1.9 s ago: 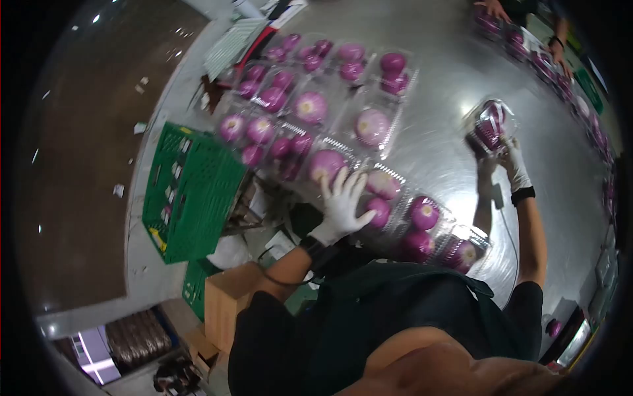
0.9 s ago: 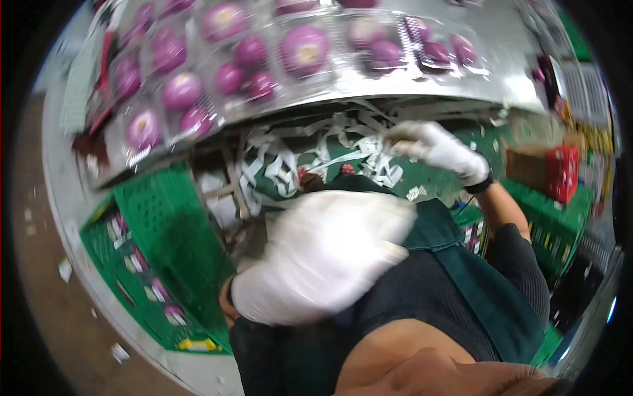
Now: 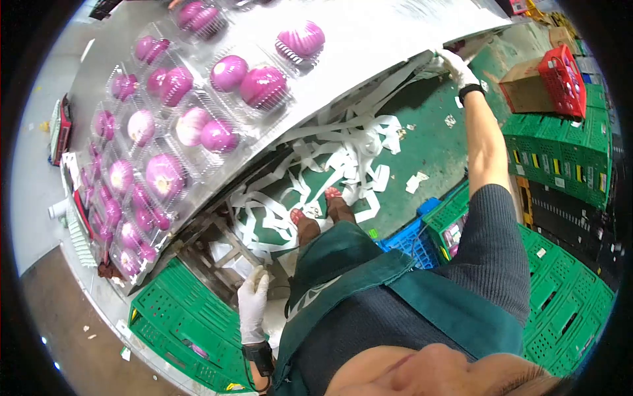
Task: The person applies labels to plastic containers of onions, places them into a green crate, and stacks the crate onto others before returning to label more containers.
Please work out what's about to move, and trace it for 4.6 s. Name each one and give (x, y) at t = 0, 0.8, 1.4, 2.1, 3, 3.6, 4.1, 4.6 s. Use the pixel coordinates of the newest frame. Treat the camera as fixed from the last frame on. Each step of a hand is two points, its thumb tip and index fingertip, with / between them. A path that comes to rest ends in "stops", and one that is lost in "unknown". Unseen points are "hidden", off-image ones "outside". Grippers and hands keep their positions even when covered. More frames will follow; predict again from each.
long strip of labels on backing paper: hidden (168, 352) (155, 319) (142, 309) (156, 298) (167, 278) (162, 278) (184, 287)
green and white label: hidden hidden (128, 315) (123, 265) stops
green and white label: hidden hidden hidden (145, 297) (128, 250) stops
green and white label: hidden hidden hidden hidden (158, 286) (139, 216) stops
green and white label: hidden hidden hidden hidden hidden hidden (146, 288) (146, 193)
left hand: (266, 277)/(262, 268) (157, 354)/(154, 346) (152, 320)/(150, 311) (137, 303)/(146, 304) (148, 293)/(155, 289) (162, 280)/(165, 272) (159, 274)/(165, 268) (174, 281)/(171, 276)
right hand: (436, 45)/(438, 46) (188, 332)/(173, 315) (115, 319)/(116, 316) (134, 314)/(135, 305) (146, 297)/(147, 289) (129, 217)/(121, 206) (140, 267)/(140, 261) (139, 179)/(142, 170)

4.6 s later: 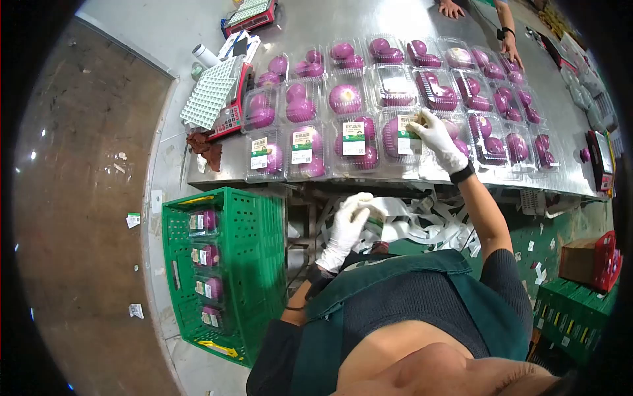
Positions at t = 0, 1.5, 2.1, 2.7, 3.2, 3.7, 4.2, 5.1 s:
long strip of labels on backing paper: (372, 220) (241, 142) (271, 156) (260, 139) (243, 143) (280, 135) (260, 137) (204, 201)
green and white label: hidden (244, 133) (294, 96) stops
green and white label: hidden hidden hidden (254, 104) (265, 66) stops
green and white label: hidden hidden hidden hidden hidden (263, 83) (297, 55) (302, 55)
left hand: (367, 208)/(370, 202) (237, 135)/(240, 133) (268, 142)/(273, 137) (261, 122)/(265, 115) (238, 133)/(242, 132) (284, 111)/(285, 106) (260, 123)/(263, 117) (137, 224)/(147, 224)
right hand: (410, 122)/(414, 121) (231, 131)/(235, 130) (289, 94)/(292, 82) (243, 88)/(245, 88) (260, 63)/(273, 54) (263, 66)/(264, 68) (302, 51)/(306, 39) (337, 81)/(343, 72)

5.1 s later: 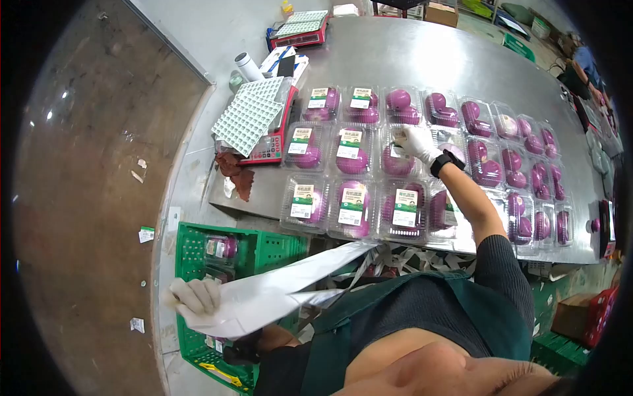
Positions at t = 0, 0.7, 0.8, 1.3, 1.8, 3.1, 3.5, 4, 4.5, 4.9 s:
long strip of labels on backing paper: (272, 292) (400, 197) (412, 193) (408, 208) (405, 217) (411, 221) (399, 208) (400, 213) (418, 218) (403, 210)
green and white label: hidden hidden hidden hidden hidden hidden (397, 206) (396, 202) (405, 174) (416, 97)
left hand: (186, 311)/(196, 308) (385, 172)/(385, 163) (391, 165)/(381, 150) (406, 188)/(410, 185) (405, 201)/(406, 195) (404, 210)/(406, 208) (392, 198)/(392, 196) (395, 199)/(394, 194) (419, 192)/(415, 179) (394, 195)/(397, 192)
right hand: (397, 139)/(404, 129) (404, 185)/(403, 168) (408, 177)/(404, 172) (434, 165)/(422, 155) (422, 197)/(415, 186) (412, 194)/(409, 202) (411, 201)/(409, 183) (415, 185)/(416, 180) (417, 159)/(416, 150) (417, 85)/(423, 84)

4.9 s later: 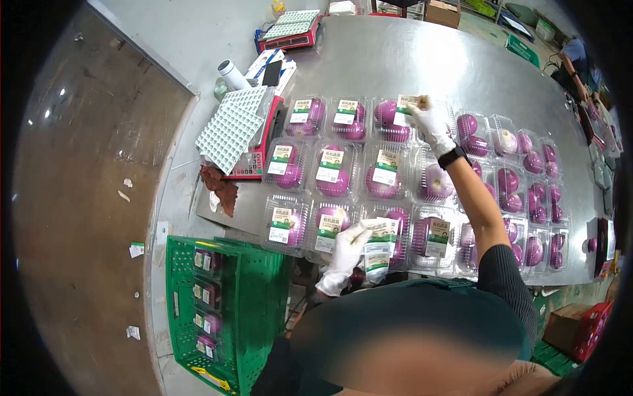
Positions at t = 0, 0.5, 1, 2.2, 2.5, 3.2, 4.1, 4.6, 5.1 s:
long strip of labels on backing paper: (379, 246) (363, 238) (400, 288) (447, 252) (440, 233) (446, 254) outside (489, 334) (512, 360)
green and white label: (407, 111) (393, 114) stops
green and white label: hidden hidden (407, 271) (440, 171) stops
green and white label: hidden hidden hidden (458, 213) (457, 125) (440, 120) stops
green and white label: hidden hidden hidden hidden hidden (443, 244) (480, 243) stops
green and white label: hidden hidden hidden hidden hidden hidden hidden (490, 326) (544, 262)
left hand: (370, 230)/(373, 225) (354, 225)/(359, 219) (408, 272)/(405, 272) (444, 230)/(434, 215) (436, 224)/(439, 219) (437, 240)/(441, 237) unknown
right hand: (406, 102)/(413, 99) (391, 131)/(395, 117) (425, 265)/(429, 259) (469, 202)/(464, 206) (457, 107)/(456, 115) (447, 246)/(437, 234) (481, 238)/(486, 228) (499, 336)/(497, 328) (549, 259)/(547, 257)

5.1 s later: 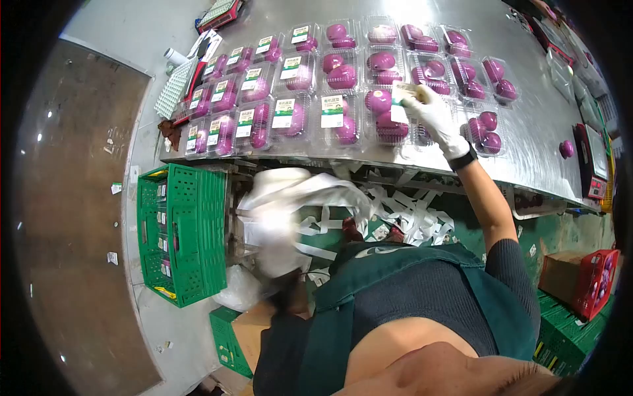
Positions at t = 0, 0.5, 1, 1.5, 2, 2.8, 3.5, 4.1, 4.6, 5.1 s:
long strip of labels on backing paper: (307, 190) (349, 189) (353, 140) (318, 107) (332, 94) (358, 99) (441, 180) (500, 182) (458, 185) (441, 138)
green and white label: (402, 103) (388, 108) stops
green and white label: hidden (349, 174) (350, 89) (337, 64) stops
green and white label: hidden hidden hidden (323, 101) (334, 29) stops
green and white label: hidden hidden hidden hidden hidden (362, 91) (437, 119) stops
green and white label: hidden hidden hidden hidden hidden hidden hidden (497, 184) (492, 128) (491, 129)
green and white label: hidden hidden hidden hidden hidden hidden hidden hidden (453, 182) (446, 93)
left hand: (283, 189)/(293, 181) (338, 163)/(343, 163) (346, 132)/(349, 128) (310, 89)/(313, 86) (335, 73)/(338, 71) (353, 76)/(353, 79) (440, 173)/(443, 169) (501, 190)/(501, 177) (457, 169)/(459, 162) (447, 135)/(439, 131)
right hand: (405, 96)/(407, 98) (380, 112)/(380, 107) (357, 71)/(355, 69) (338, 51)/(353, 47) (330, 16)/(332, 19) (364, 70)/(363, 68) (436, 112)/(442, 102) (512, 179)/(510, 173) (499, 117)/(508, 106) (455, 75)/(455, 73)

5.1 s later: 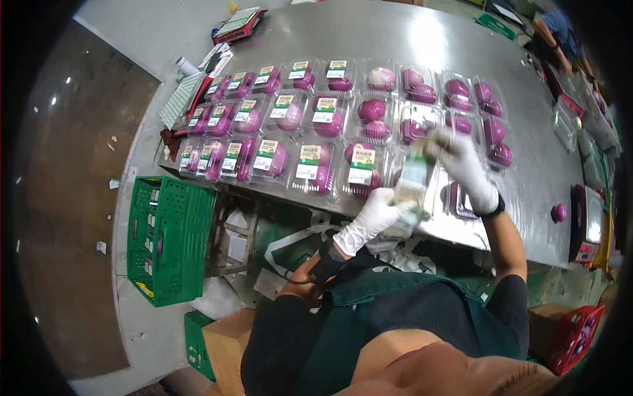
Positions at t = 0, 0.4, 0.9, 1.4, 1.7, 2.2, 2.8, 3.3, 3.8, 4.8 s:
long strip of labels on backing paper: (405, 210) (348, 155) (346, 122) (359, 131) (357, 135) (373, 123) (422, 194) (436, 206) (455, 205) (402, 158)
green and white label: (416, 166) (375, 109) stops
green and white label: hidden hidden (356, 89) (366, 101) (379, 66) stops
green and white label: hidden hidden hidden hidden hidden (376, 121) (424, 125) stops
green and white label: hidden hidden hidden hidden hidden hidden (424, 190) (461, 164) (468, 128) (469, 118)
green and white label: hidden hidden hidden hidden hidden hidden hidden hidden (456, 203) (419, 77)
left hand: (411, 209)/(407, 200) (346, 132)/(350, 129) (350, 91)/(355, 84) (354, 108)/(350, 100) (357, 108)/(362, 108) (372, 103)/(367, 120) (423, 187)/(429, 178) (439, 188)/(433, 185) (455, 192)/(460, 191) (402, 131)/(405, 128)
right hand: (427, 150)/(429, 146) (375, 99)/(390, 86) (368, 85)/(368, 75) (375, 87)/(372, 87) (380, 63)/(387, 60) (383, 117)/(385, 118) (420, 117)/(426, 107) (467, 161)/(465, 159) (469, 127)/(479, 116) (423, 72)/(435, 62)

